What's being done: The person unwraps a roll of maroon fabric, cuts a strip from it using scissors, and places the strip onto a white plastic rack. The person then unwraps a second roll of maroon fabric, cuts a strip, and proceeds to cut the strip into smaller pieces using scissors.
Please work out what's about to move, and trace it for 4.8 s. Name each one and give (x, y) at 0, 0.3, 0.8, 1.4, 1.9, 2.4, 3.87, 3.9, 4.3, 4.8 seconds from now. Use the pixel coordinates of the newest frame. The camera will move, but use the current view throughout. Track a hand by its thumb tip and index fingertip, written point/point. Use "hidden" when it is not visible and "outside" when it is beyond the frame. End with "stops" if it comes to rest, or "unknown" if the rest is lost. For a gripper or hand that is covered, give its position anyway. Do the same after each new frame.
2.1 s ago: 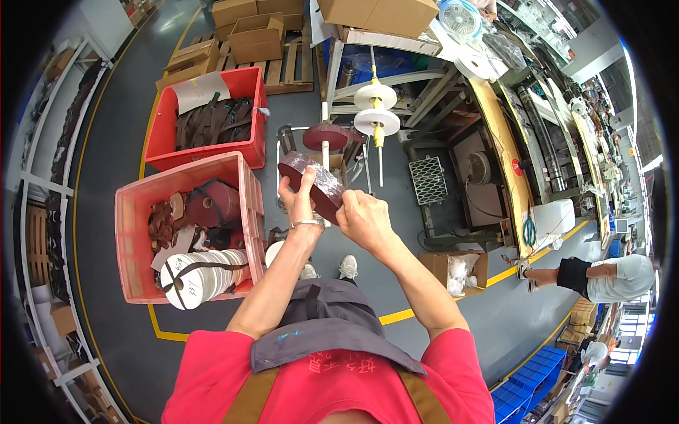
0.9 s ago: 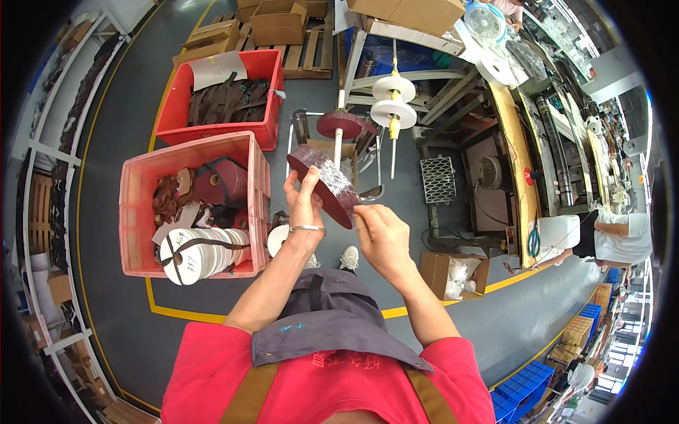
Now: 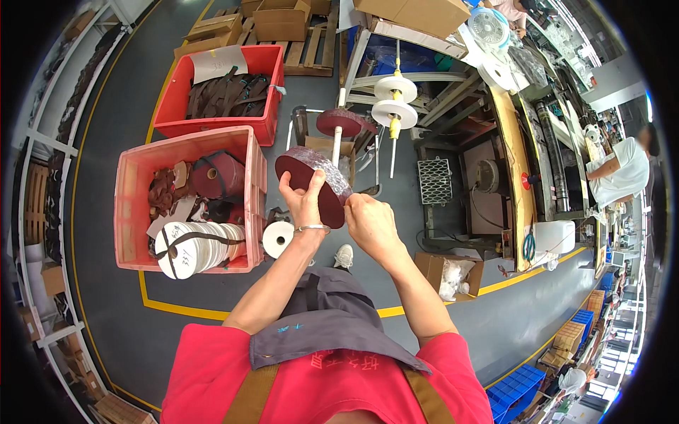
maroon fabric roll: (313, 187) (312, 188) (322, 217) (327, 249) (332, 256) (332, 258) (334, 255) (334, 255) (352, 268) (406, 288)
clear plastic wrap: (328, 172) (328, 173) (337, 205) (345, 239) (354, 243) (354, 244) (359, 246) (359, 247) (379, 266) (422, 293)
left hand: (320, 171)/(289, 173) (318, 172)/(288, 175) (327, 195)/(302, 198) (342, 243)/(312, 230) (355, 256)/(324, 238) (356, 258)/(322, 239) (358, 273)/(329, 234) (358, 274)/(329, 234) (367, 290)/(351, 248) (405, 321)/(409, 273)
right hand: (349, 206)/(354, 208) (349, 208)/(353, 209) (350, 231)/(351, 233) (354, 266)/(357, 264) (362, 272)/(366, 273) (361, 271)/(363, 273) (361, 279)/(371, 271) (361, 279)/(371, 271) (378, 296)/(392, 274) (426, 328)/(427, 316)

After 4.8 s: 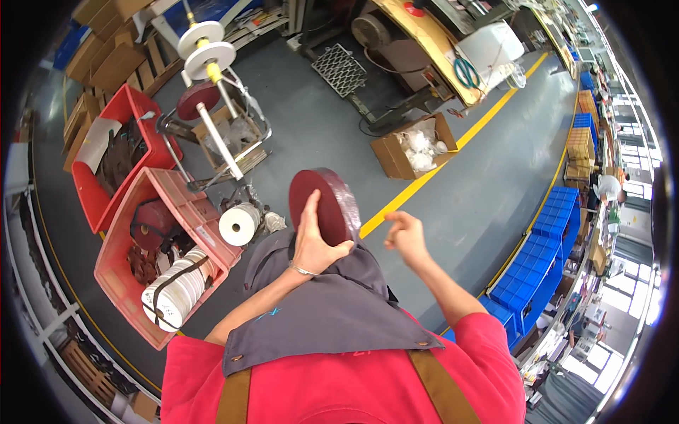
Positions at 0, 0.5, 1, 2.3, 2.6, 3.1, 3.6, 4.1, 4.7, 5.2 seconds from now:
maroon fabric roll: (324, 210) (367, 187) (374, 187) (397, 192) (271, 63) (315, 69) (343, 57) (370, 60) (351, 101) (279, 132)
clear plastic wrap: (347, 204) (385, 190) (387, 189) (407, 194) (456, 212) (452, 167) (436, 151) (421, 146) stops
left hand: (348, 244)/(316, 192) (389, 225)/(386, 174) (398, 228)/(398, 176) (374, 219)/(368, 153) (184, 73)/(214, 43) (249, 47)/(275, 40) (278, 33)/(300, 29) (400, 82)/(315, 49) (386, 114)/(303, 90) (329, 143)/(248, 117)
right hand: (389, 232)/(386, 217) (402, 223)/(395, 215) (404, 219)/(402, 216) (472, 169)/(472, 193) (520, 223)/(512, 236) (479, 161)/(479, 164) (447, 155)/(456, 145) (395, 116)/(397, 76) (402, 106)/(392, 84) (344, 114)/(322, 97)

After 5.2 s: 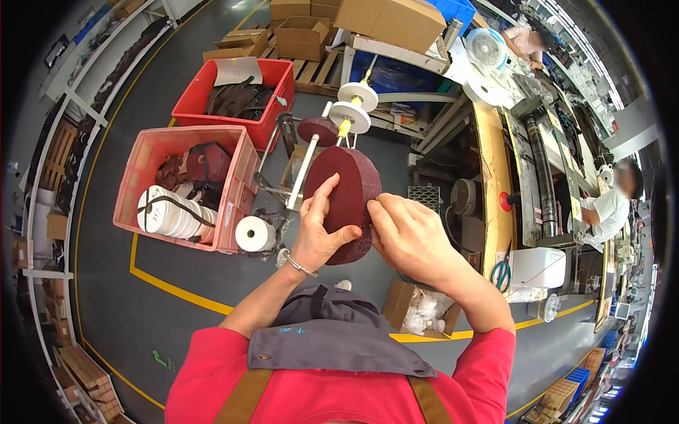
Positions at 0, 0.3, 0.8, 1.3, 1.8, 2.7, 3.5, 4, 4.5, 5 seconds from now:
maroon fabric roll: (342, 204) (295, 173) (299, 172) (349, 232) (367, 238) (297, 189) (285, 226) (286, 204) (293, 175) (309, 148)
maroon fabric strip: hidden hidden (327, 115) (473, 165) (523, 245) (385, 242) (306, 221) hidden hidden hidden
left hand: (360, 236)/(335, 179) (315, 202)/(296, 153) (257, 161)/(302, 149) (300, 210)/(361, 204) (331, 288)/(360, 210) (283, 233)/(314, 221) (246, 242)/(247, 227) (243, 254)/(244, 244) (269, 200)/(270, 196) (265, 190)/(266, 185)
right hand: (383, 228)/(380, 207) (332, 191)/(326, 167) (363, 110)/(367, 102) (565, 138)/(562, 138) (645, 254)/(642, 252) (493, 270)/(498, 259) (293, 239)/(292, 225) (294, 214)/(296, 203) (296, 174)/(300, 170) (313, 159)/(318, 144)

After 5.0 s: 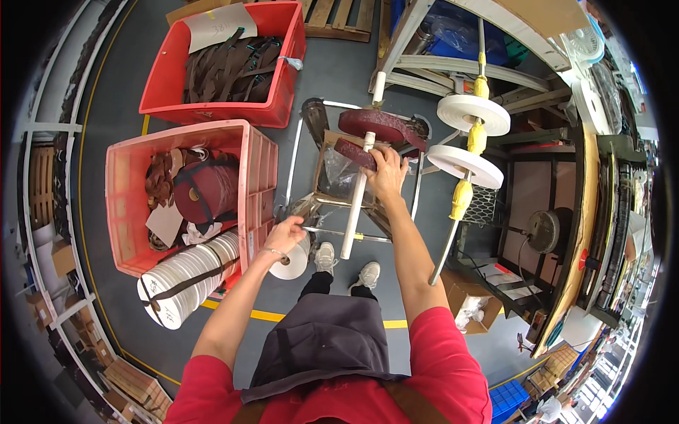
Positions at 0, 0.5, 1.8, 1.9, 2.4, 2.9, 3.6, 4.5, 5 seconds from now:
maroon fabric roll: (358, 155) (366, 155) (378, 152) (375, 154) (408, 153) hidden hidden hidden hidden
maroon fabric strip: hidden hidden (417, 157) (415, 158) (448, 160) (471, 163) (499, 156) (555, 180) (579, 185)
left hand: (303, 235)/(300, 221) (354, 174)/(368, 150) (344, 166)/(337, 152) (341, 166)/(334, 152) (334, 148)/(323, 141) (477, 147)/(459, 155) (494, 156)/(497, 146) (558, 178)/(557, 181) (579, 185)/(577, 187)
right hand: (366, 173)/(372, 150) (389, 172)/(394, 157) (420, 164)/(429, 152) (423, 167)/(425, 158) (458, 165)/(461, 154) (480, 170)/(481, 159) (515, 198)/(503, 199) (645, 233)/(649, 222) (594, 312)/(593, 312)

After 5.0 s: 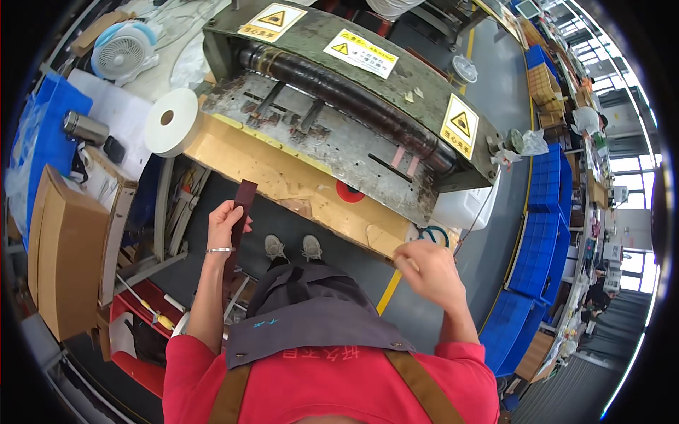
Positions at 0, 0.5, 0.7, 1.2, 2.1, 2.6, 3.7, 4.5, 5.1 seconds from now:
maroon fabric strip: (243, 204) (274, 200) (275, 201) (284, 203) (302, 204) (303, 205) (315, 207) (321, 214) (322, 216)
teal-handled scissors: (428, 234) (425, 245) (420, 262) (339, 236) (331, 232) (335, 236) (338, 246) (348, 237) (352, 237)
left hand: (242, 206)/(244, 210) (272, 204)/(276, 200) (271, 206)/(276, 201) (285, 201)/(289, 198) (302, 205)/(307, 204) (304, 205)/(307, 205) (314, 208)/(318, 208) (321, 215)/(322, 215) (321, 219)/(321, 220)
right hand: (404, 259)/(404, 258) (432, 261)/(434, 252) (428, 280)/(430, 269) (332, 260)/(329, 219) (315, 233)/(320, 220) (320, 237)/(323, 236) (322, 240)/(325, 240) (337, 239)/(334, 235) (342, 244)/(339, 235)

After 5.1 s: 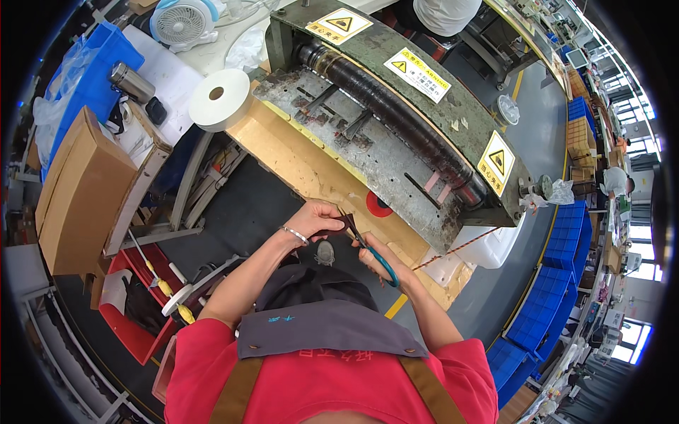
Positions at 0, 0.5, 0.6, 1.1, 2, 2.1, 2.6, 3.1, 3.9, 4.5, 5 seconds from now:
maroon fabric strip: (343, 222) (341, 218) (342, 217) (343, 216) (312, 192) (315, 187) (340, 183) (308, 174) (291, 169) (327, 171) (329, 166)
teal-handled scissors: (367, 248) (368, 245) (369, 246) (373, 242) (418, 264) (419, 267) (359, 184) (369, 213) (360, 245) (361, 231) (367, 232)
left hand: (341, 224)/(341, 225) (341, 218)/(339, 220) (340, 218)/(339, 220) (341, 216)/(339, 217) (322, 182)/(321, 183) (324, 175)/(325, 175) (339, 183)/(340, 179) (311, 176)/(313, 178) (289, 173)/(294, 175) (326, 171)/(329, 171) (328, 165)/(330, 167)
right hand: (357, 252)/(355, 243) (360, 253)/(358, 243) (359, 254)/(362, 247) (356, 247)/(362, 242) (420, 273)/(425, 257) (418, 279)/(424, 261) (340, 183)/(359, 169) (354, 216)/(366, 198) (346, 255)/(359, 237) (353, 245)/(360, 223) (356, 244)/(364, 224)

